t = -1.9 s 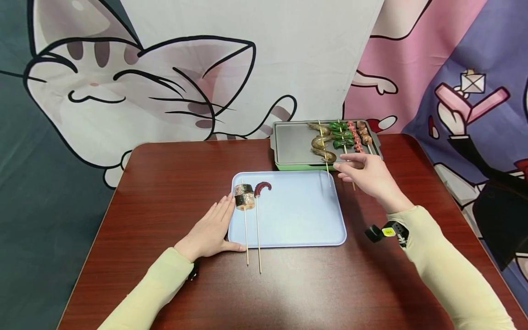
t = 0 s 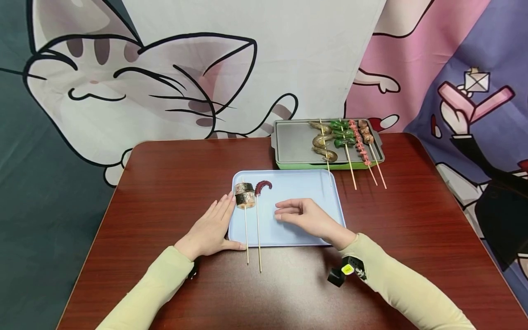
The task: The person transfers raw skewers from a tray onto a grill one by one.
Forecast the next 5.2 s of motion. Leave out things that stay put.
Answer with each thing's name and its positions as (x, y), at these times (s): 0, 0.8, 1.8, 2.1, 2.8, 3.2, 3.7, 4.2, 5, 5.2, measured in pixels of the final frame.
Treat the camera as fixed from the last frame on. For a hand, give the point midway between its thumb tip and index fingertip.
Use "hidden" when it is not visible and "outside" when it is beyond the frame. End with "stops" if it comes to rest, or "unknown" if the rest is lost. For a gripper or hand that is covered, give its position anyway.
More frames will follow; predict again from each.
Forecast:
dark red octopus tentacle skewer: (257, 212) (257, 212) (262, 211) (263, 210) (264, 206) (269, 198) (290, 168) (307, 148) (308, 152) (308, 153)
right hand: (275, 212) (261, 228) (265, 231) (268, 235) (273, 233) (279, 228) (295, 196) (308, 170) stops

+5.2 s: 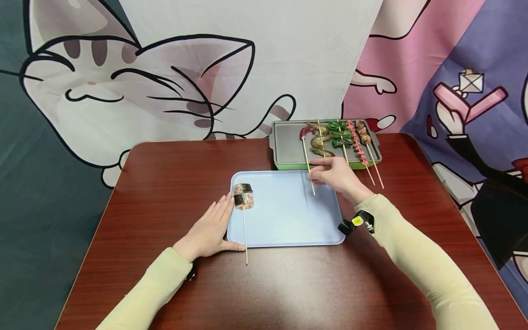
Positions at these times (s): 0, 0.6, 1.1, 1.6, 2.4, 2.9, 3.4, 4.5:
right hand: (309, 168) (309, 162) (303, 168) (289, 182) (260, 216) (248, 226) (245, 231) (254, 229)

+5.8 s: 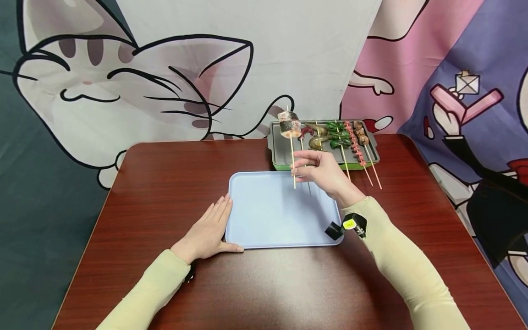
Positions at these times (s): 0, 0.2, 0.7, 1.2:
seaweed-wrapped roll skewer: (290, 136) (291, 142) (289, 148) (288, 149)

